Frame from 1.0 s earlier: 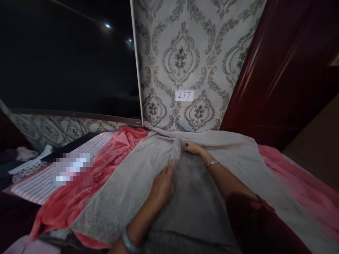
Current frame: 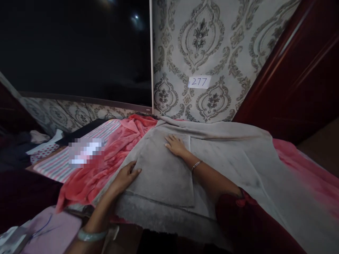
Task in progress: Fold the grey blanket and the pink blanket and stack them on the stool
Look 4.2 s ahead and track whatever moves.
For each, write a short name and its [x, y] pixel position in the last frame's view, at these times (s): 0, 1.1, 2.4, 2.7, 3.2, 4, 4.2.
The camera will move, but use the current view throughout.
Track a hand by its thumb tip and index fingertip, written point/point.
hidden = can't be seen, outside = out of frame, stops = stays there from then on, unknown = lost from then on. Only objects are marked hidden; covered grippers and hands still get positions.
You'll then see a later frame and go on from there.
left hand: [141, 168]/[139, 163] [191, 195]/[190, 196] [186, 191]/[189, 177] [189, 199]/[190, 178] [180, 188]/[183, 178] [166, 179]/[163, 162] [166, 180]/[163, 162]
right hand: [165, 146]/[164, 139] [192, 152]/[189, 145] [178, 139]/[179, 130] [175, 144]/[177, 137] [171, 147]/[173, 139] [168, 141]/[165, 136] [164, 144]/[161, 138]

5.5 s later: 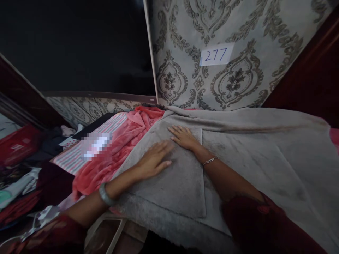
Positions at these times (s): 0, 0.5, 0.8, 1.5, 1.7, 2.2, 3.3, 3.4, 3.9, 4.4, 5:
small grey fleece towel: [203, 168] [202, 169] [200, 168] [203, 171] [197, 165] [203, 164] [190, 163] [182, 165] [176, 159] stops
left hand: [172, 165]/[175, 150] [159, 170]/[159, 153] [170, 135]/[174, 129] [185, 137]/[188, 131] [193, 138]/[193, 130] [203, 144]/[203, 137] unknown

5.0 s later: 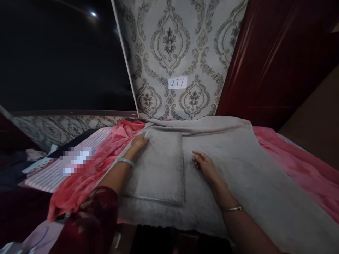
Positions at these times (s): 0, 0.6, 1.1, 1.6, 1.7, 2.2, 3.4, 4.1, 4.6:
small grey fleece towel: [159, 164] [159, 165] [160, 166] [158, 166] [158, 165] [159, 156] [178, 184] [169, 183] [161, 189]
left hand: [148, 138]/[145, 140] [147, 139]/[143, 136] [149, 136]/[141, 133] [152, 129]/[149, 128] [152, 127]/[149, 125] [149, 105]/[144, 96] [133, 207]/[134, 195] [141, 189]/[137, 177] [125, 179]/[125, 172]
right hand: [195, 157]/[193, 152] [195, 156]/[192, 152] [195, 157]/[191, 153] [193, 155]/[190, 152] [192, 154]/[190, 151] [194, 127]/[193, 122] [228, 196]/[226, 185] [223, 171]/[226, 169] [196, 159]/[193, 157]

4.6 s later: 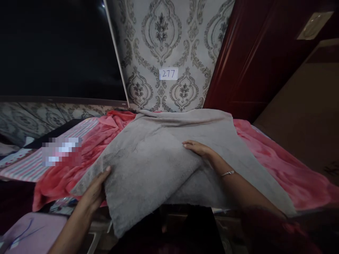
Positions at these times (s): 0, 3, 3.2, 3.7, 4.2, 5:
small grey fleece towel: [151, 173] [168, 161] [172, 161] [171, 161] [169, 162] [168, 164]
left hand: [115, 165]/[115, 160] [143, 145]/[136, 141] [144, 156]/[136, 145] [142, 157]/[137, 146] [142, 159]/[133, 147] [139, 159]/[134, 148]
right hand: [183, 146]/[181, 145] [180, 153]/[183, 143] [150, 167]/[153, 153] [202, 176]/[205, 163] [199, 179]/[198, 166] [165, 173]/[164, 159]

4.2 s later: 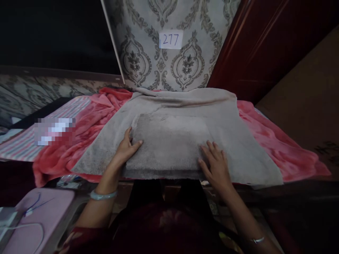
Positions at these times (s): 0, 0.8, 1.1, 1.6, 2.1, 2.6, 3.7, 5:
small grey fleece towel: [169, 142] [168, 143] [167, 143] [168, 144] [168, 145] [177, 143] [176, 143] [169, 132]
left hand: [141, 140]/[130, 127] [138, 140]/[131, 128] [139, 125]/[133, 120] [139, 125]/[136, 120] unknown
right hand: [199, 157]/[198, 145] [166, 152]/[164, 139] [148, 133]/[146, 122] [174, 130]/[177, 121] [171, 122]/[173, 117] [202, 131]/[201, 124] [221, 162]/[213, 146] [208, 135]/[207, 132]

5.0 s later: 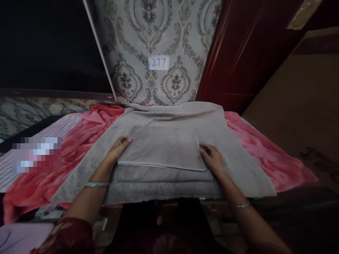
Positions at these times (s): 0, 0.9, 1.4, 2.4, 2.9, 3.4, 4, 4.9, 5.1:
right hand: [200, 149]/[199, 145] [199, 167]/[187, 162] [205, 166]/[194, 161] [155, 142]/[154, 133] [184, 143]/[188, 135] [158, 147]/[157, 137] [191, 164]/[192, 152] [156, 145]/[157, 135] [179, 142]/[181, 133]

